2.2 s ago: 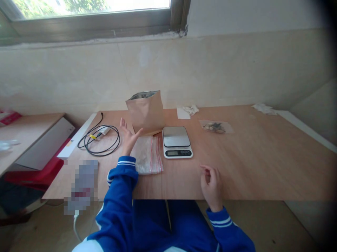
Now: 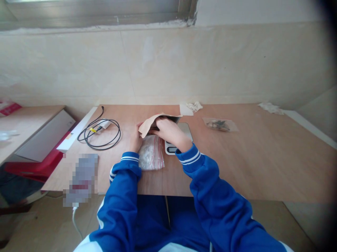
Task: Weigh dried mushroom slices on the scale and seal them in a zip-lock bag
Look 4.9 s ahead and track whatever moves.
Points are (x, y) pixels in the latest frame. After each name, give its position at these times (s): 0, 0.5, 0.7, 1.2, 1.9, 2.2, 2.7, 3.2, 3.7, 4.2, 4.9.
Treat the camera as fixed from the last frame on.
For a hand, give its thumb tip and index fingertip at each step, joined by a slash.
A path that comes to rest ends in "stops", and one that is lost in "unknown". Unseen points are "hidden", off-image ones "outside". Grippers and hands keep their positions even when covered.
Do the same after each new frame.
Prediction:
brown kraft paper pouch: (153, 124) (154, 124) (155, 125) (154, 118) (151, 115) (146, 112) (148, 116) (153, 122) (152, 121) (148, 112) (149, 117)
pale dried mushroom slices: hidden hidden hidden (191, 127) (179, 132) (179, 130) (180, 125) stops
round brown dried mushroom slice: hidden hidden hidden hidden hidden hidden hidden hidden (162, 125) (172, 133) hidden
left hand: (145, 133)/(144, 123) (148, 133)/(145, 123) (147, 134)/(145, 124) (145, 130)/(140, 123) (145, 129)/(139, 123) stops
right hand: (150, 131)/(150, 123) (153, 131)/(158, 121) (156, 131)/(154, 123) (201, 122)/(193, 122) (182, 122)/(179, 115) (168, 112)/(156, 106) (156, 112)/(156, 118) (152, 132)/(143, 127) (157, 127)/(152, 125) (167, 137)/(171, 124) (163, 118)/(155, 116)

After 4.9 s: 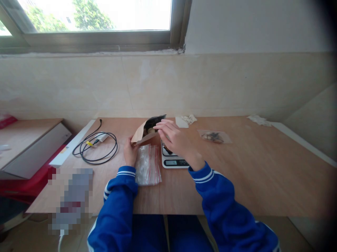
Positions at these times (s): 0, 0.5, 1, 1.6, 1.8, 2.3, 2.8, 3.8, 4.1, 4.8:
brown kraft paper pouch: (146, 131) (152, 137) (153, 139) (150, 137) (151, 134) (142, 125) stops
tan dried mushroom slices: hidden hidden hidden hidden (165, 138) (186, 146) (186, 145) (180, 145) stops
left hand: (140, 143)/(135, 136) (139, 145)/(138, 136) (138, 144)/(139, 136) (139, 144)/(138, 136) (140, 144)/(137, 136) (139, 139)/(134, 137) (139, 140)/(133, 137) (138, 140)/(132, 137) (138, 140)/(132, 137) (138, 141)/(124, 137)
right hand: (160, 132)/(152, 130) (158, 144)/(153, 142) (151, 142)/(148, 136) (159, 144)/(160, 143) (167, 140)/(171, 141) (191, 143)/(191, 147) (195, 144)/(193, 146) (178, 153)/(172, 149) (182, 158)/(176, 153) (194, 165)/(189, 166)

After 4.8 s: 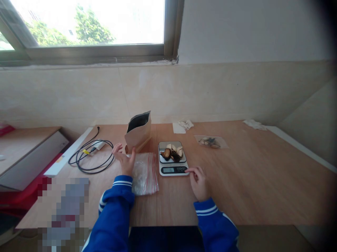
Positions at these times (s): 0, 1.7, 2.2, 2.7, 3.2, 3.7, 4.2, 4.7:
brown kraft paper pouch: (138, 132) (152, 151) (149, 148) (140, 132) stops
dark dried mushroom piece: hidden hidden hidden (176, 158) (177, 157) (193, 168) (206, 164) (206, 164)
long dried mushroom slice: hidden hidden hidden (190, 164) (187, 164) (184, 164) (192, 168) (179, 158)
left hand: (135, 149)/(121, 145) (133, 152)/(134, 148) (133, 154)/(134, 148) stops

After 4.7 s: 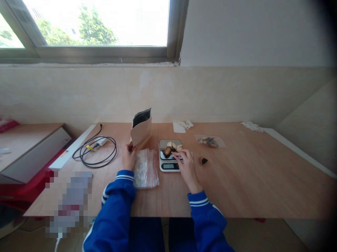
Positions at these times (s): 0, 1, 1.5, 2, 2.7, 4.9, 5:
brown kraft paper pouch: (141, 129) (142, 130) (145, 132) (153, 139) (152, 142) (153, 147) (153, 146)
left hand: (137, 146)/(133, 145) (137, 147)/(133, 144) (132, 148)/(128, 143) (142, 153)/(133, 141) (138, 153)/(137, 143) stops
right hand: (177, 155)/(174, 154) (194, 169)/(196, 161) (193, 169)/(196, 161) (194, 167)/(195, 158) (163, 148)/(158, 150) (159, 155)/(157, 150) (160, 153)/(160, 154)

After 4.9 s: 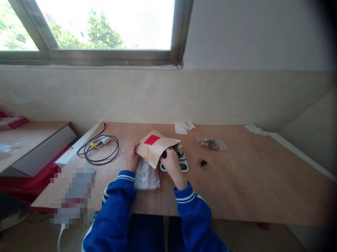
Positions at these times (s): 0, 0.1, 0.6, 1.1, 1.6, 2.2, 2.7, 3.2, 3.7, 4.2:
brown kraft paper pouch: (155, 147) (154, 146) (141, 129) stops
tan dried mushroom slices: (180, 149) (180, 149) (180, 149) (180, 149) (180, 149) (180, 149) (180, 149) (182, 148) (194, 155) (192, 151)
dark-edged dried mushroom slices: hidden hidden (179, 155) (179, 154) (179, 156) (195, 163) (204, 162) stops
left hand: (141, 152)/(140, 143) (140, 152)/(140, 143) (136, 146)/(134, 145) (135, 146)/(131, 140) (136, 146)/(131, 140) (136, 146)/(130, 140) (136, 146)/(132, 141) (136, 146)/(131, 140) (136, 147)/(128, 142) (135, 147)/(127, 141)
right hand: (160, 154)/(158, 150) (161, 152)/(161, 153) (184, 151)/(186, 153) (177, 154)/(178, 153) (177, 157)/(177, 157) (201, 156)/(194, 160) (183, 157)/(184, 151) (176, 157)/(171, 156) (194, 158)/(191, 151) (188, 152)/(189, 145)

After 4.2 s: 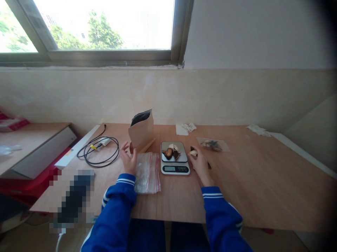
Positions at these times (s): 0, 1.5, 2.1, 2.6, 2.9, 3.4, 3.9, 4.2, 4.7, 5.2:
clear zip-lock bag: hidden hidden (146, 172) (145, 173) (149, 168) (152, 171) (151, 156) (156, 160) (151, 161) (151, 162)
tan dried mushroom slices: (194, 153) (182, 154) stops
left hand: (136, 149)/(128, 143) (133, 151)/(127, 150) (151, 169)/(152, 162) (147, 170)/(148, 162) (154, 175)/(155, 161) (152, 169)/(150, 158) (151, 156)/(146, 145) (150, 156)/(150, 149) (143, 158)/(142, 149) (143, 157)/(142, 149)
right hand: (190, 154)/(191, 147) (196, 166)/(194, 160) (203, 167)/(199, 162) (200, 165)/(197, 160) (162, 173)/(157, 169) (165, 167)/(162, 168) (183, 154)/(187, 151) (177, 153)/(185, 149) (174, 155)/(184, 149) (180, 156)/(183, 152)

